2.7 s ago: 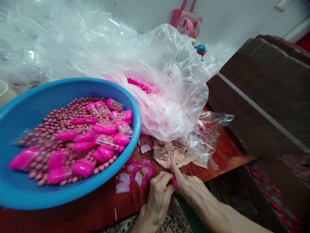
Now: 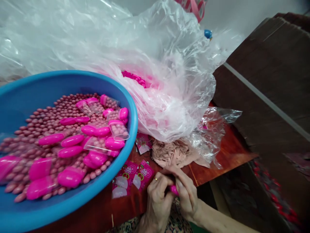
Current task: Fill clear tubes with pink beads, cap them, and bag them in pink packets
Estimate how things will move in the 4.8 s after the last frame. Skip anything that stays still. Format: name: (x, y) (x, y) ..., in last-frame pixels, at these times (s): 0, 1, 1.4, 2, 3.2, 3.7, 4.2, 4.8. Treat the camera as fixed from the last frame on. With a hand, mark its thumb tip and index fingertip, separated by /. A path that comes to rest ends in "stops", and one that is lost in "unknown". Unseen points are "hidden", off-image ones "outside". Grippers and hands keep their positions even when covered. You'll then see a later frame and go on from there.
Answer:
clear bead tube with pink cap: (173, 190) (164, 189) (165, 198) (97, 167) hidden hidden hidden hidden
clear tube of pink beads: hidden hidden hidden hidden outside (93, 162) (148, 177) (161, 178)
pink flip cap: hidden hidden hidden hidden (75, 105) (100, 128) (166, 167) (168, 173)
left hand: (172, 188)/(176, 192) (170, 186)/(158, 170) (174, 204)/(161, 185) unknown
right hand: (178, 180)/(166, 171) (159, 215)/(162, 159) (161, 205)/(165, 177) (109, 156)/(103, 154) (74, 124)/(68, 117) (95, 133)/(97, 133) (172, 168)/(172, 169) (172, 168)/(170, 173)

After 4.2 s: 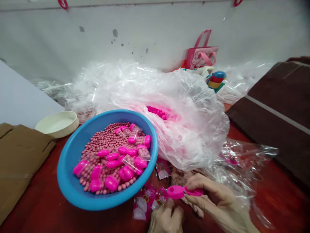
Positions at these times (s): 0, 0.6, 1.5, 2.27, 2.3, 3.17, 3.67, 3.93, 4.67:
clear tube of pink beads: (167, 207) (180, 210) (180, 205) (181, 207) (181, 207) (180, 210) (182, 212) (181, 211) (179, 210)
pink flip cap: (182, 192) (187, 206) (197, 189) (185, 201) (185, 201) (181, 206) (185, 209) (183, 208) (180, 208)
left hand: (174, 213)/(182, 212) (186, 205)/(190, 204) (184, 212)/(187, 203) (188, 210)/(190, 203) (188, 210)/(190, 203) (184, 207)/(188, 205) (189, 207)/(189, 207) (185, 202)/(187, 210) (181, 202)/(186, 213)
right hand: (187, 194)/(188, 196) (191, 201)/(190, 207) (206, 195)/(205, 192) (198, 208)/(192, 209) (197, 208)/(191, 209) (193, 213)/(183, 201) (191, 196)/(189, 206) (188, 194)/(180, 181) (179, 194)/(172, 193)

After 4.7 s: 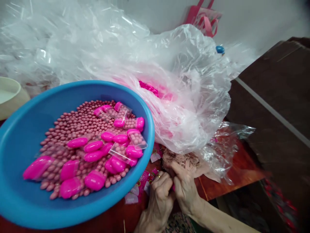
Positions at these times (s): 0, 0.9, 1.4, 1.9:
clear tube of pink beads: (172, 190) (179, 203) (167, 198) (145, 188)
pink flip cap: (173, 188) (182, 192) (171, 201) (163, 178)
left hand: (174, 181)/(178, 190) (176, 201)/(179, 203) (156, 193)/(169, 194) (83, 190)/(82, 172)
right hand: (173, 175)/(166, 175) (184, 172)/(171, 175) unknown

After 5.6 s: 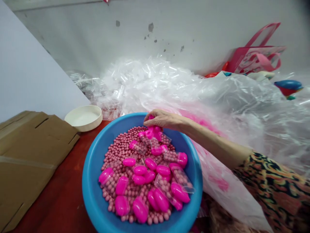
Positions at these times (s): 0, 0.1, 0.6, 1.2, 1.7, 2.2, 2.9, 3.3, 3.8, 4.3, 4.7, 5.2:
pink flip cap: (151, 118) (145, 122) (154, 126) outside outside outside outside outside outside outside outside outside
right hand: (142, 125)/(146, 128) (137, 128)/(142, 131) (143, 131)/(143, 131) outside outside outside outside outside outside outside outside outside

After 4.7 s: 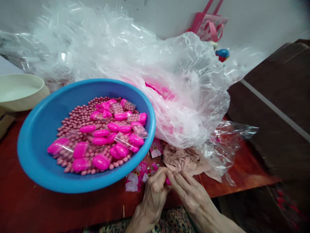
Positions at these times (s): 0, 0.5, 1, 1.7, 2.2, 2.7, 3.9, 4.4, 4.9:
clear tube of pink beads: (167, 184) (169, 184) (170, 184) (180, 186) (179, 186) hidden (180, 202) (164, 172) (141, 130)
pink flip cap: (168, 182) (170, 183) (172, 185) (186, 187) (181, 187) (177, 186) (188, 199) (177, 170) (160, 127)
left hand: (170, 179)/(175, 182) (168, 180)/(174, 179) (169, 180)/(175, 180) (179, 185)/(182, 190) (174, 179)/(181, 188) (171, 180)/(182, 181) (189, 206)/(187, 207) unknown
right hand: (180, 186)/(163, 178) (170, 166)/(166, 169) (171, 171)/(169, 178) (185, 176)/(180, 176) (177, 170)/(172, 172) (173, 167)/(170, 172) (181, 187)/(174, 183) unknown

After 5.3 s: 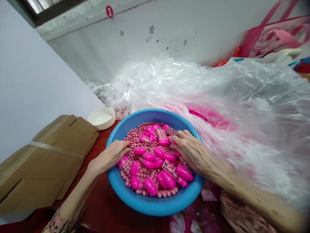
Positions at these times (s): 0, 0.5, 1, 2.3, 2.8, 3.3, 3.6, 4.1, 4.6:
clear tube of pink beads: (127, 146) (125, 153) (120, 145) (146, 175) (142, 177) (201, 225) outside outside outside
pink flip cap: hidden hidden hidden (152, 132) (166, 120) (253, 230) outside outside outside
left hand: (131, 147)/(131, 152) (127, 159)/(123, 164) (122, 146)/(122, 144) (149, 176)/(151, 172) (145, 180)/(147, 175) unknown
right hand: (174, 142)/(175, 148) (175, 142)/(173, 145) (175, 142)/(172, 143) (156, 136)/(154, 131) (160, 127)/(161, 130) (252, 230)/(237, 223) outside outside outside

